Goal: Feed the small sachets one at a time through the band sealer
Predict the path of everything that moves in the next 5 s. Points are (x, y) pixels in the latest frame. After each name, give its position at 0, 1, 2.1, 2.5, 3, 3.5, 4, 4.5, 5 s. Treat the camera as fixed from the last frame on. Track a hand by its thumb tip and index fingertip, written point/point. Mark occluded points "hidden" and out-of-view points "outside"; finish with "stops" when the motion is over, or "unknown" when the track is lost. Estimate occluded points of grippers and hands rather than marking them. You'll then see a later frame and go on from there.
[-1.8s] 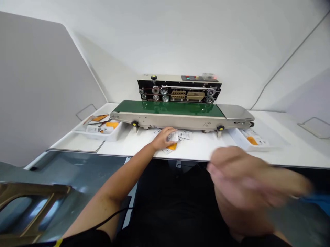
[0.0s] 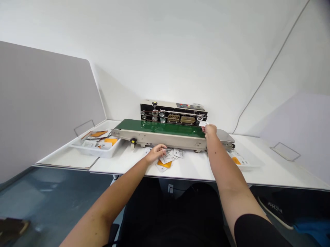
white printed sachet: hidden (169, 156) (213, 123) (194, 123) (181, 122) stops
white printed sachet: hidden hidden hidden hidden hidden (167, 157) (170, 155) (172, 158) (205, 123)
left hand: (166, 150)/(166, 148) (166, 154)/(168, 154) (165, 154)/(165, 150) (164, 154)/(165, 151) (165, 158)/(167, 155) (167, 161)/(168, 153) (166, 157)/(171, 153) (165, 156)/(165, 152) (163, 155)/(164, 149)

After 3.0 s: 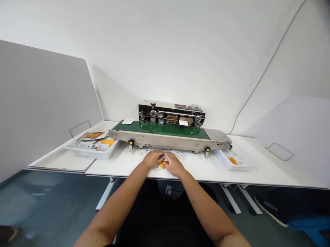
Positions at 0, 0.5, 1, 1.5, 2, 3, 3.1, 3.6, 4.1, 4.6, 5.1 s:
white printed sachet: hidden (166, 158) (168, 156) (171, 158) (203, 123) (181, 122) stops
white printed sachet: hidden hidden hidden hidden hidden hidden (170, 156) (173, 158) (176, 158) (213, 117) (195, 123)
right hand: (165, 163)/(163, 152) (167, 159)/(164, 157) (170, 154)/(168, 155) (173, 155)/(171, 154) (202, 125)/(204, 124) (166, 163)/(164, 154) (168, 161)/(165, 155) (168, 160)/(166, 156) (171, 156)/(169, 155) (214, 121)/(212, 120) (197, 126)/(199, 125)

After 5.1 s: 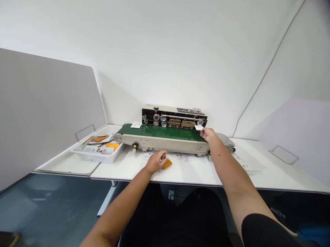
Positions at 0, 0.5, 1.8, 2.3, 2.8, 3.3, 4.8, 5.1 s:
white printed sachet: (199, 127) (184, 122) (184, 122) (184, 122) (184, 122) hidden hidden hidden
orange sachet: (167, 164) (167, 164) (177, 159) (176, 160) (174, 166) (208, 126) (183, 123) (183, 123)
white printed sachet: hidden hidden hidden hidden hidden hidden (184, 162) (175, 167)
left hand: (167, 159)/(167, 154) (168, 161)/(168, 159) (169, 163)/(171, 154) (168, 160)/(170, 154) (169, 159)/(165, 157) (167, 158)/(167, 154) (167, 158)/(166, 158) (170, 164)/(171, 157)
right hand: (199, 129)/(202, 128) (182, 146)/(179, 141) (180, 156)/(176, 155) (176, 158)/(174, 155) (175, 161)/(173, 161) (207, 126)/(210, 126) (190, 160)/(186, 158) (177, 163)/(174, 163)

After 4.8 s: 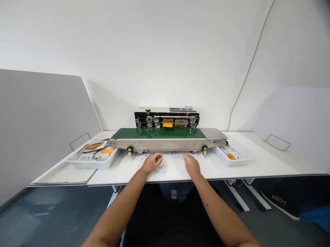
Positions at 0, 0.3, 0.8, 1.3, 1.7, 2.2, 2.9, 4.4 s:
white printed sachet: (180, 161) (170, 166) (170, 167) (179, 141) (185, 125) stops
white printed sachet: hidden hidden hidden hidden hidden (167, 158) (170, 157) (154, 168)
right hand: (185, 158)/(182, 156) (172, 162)/(169, 163) (174, 160)/(172, 160) unknown

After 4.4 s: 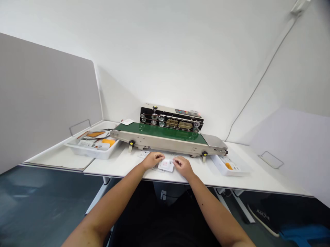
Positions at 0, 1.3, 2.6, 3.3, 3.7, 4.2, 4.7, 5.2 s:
white printed sachet: (166, 165) (204, 132) (158, 120) (158, 120) (158, 120) (158, 120) (158, 120) hidden
white printed sachet: hidden (173, 160) (172, 160) (165, 160) (167, 156) (193, 135) (197, 129) (184, 128)
left hand: (163, 159)/(164, 159) (164, 157)/(164, 157) (167, 161)/(167, 158) (165, 155)/(164, 154) (163, 153)/(162, 153) (165, 156)/(163, 155) stops
right hand: (174, 162)/(172, 161) (203, 132)/(205, 132) (174, 160)/(174, 160) (166, 158)/(165, 155) (173, 153)/(171, 150) (189, 140)/(188, 138) (198, 128)/(197, 129) (185, 144)/(184, 138)

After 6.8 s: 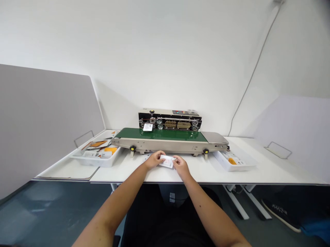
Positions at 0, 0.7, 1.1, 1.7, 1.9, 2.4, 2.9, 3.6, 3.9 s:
white sachet with red print: (167, 161) (168, 168) (170, 163) (169, 163) (168, 163) (168, 152) (195, 128) (175, 127) (175, 127)
white printed sachet: (146, 157) (146, 157) (146, 157) (146, 157) (146, 157) (146, 157) (146, 157) (153, 158) (164, 162)
right hand: (173, 161)/(172, 157) (172, 162)/(170, 159) (170, 162)/(168, 159) (173, 160)/(174, 160) (174, 158)/(176, 159) (172, 151)/(172, 151) (197, 129)/(199, 129) (173, 158)/(170, 155) (171, 163)/(168, 160)

